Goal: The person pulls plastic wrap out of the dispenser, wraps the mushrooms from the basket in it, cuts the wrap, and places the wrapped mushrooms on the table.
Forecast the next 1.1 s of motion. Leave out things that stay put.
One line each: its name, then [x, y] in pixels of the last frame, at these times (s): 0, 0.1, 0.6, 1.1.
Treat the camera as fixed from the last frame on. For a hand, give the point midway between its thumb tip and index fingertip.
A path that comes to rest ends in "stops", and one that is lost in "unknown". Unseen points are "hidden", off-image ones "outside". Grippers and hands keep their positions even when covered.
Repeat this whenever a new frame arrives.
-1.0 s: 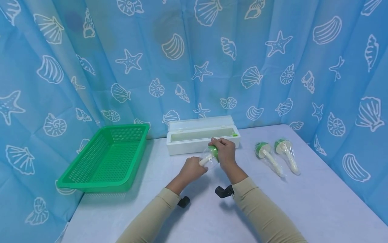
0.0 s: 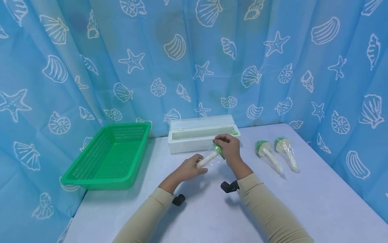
plastic-wrapped mushroom with green cap and white stem: [213, 155] [215, 156] [218, 154] [222, 153]
left hand: [208, 164] [208, 164] [210, 167] [217, 166]
right hand: [217, 139] [218, 139] [229, 136] [229, 146]

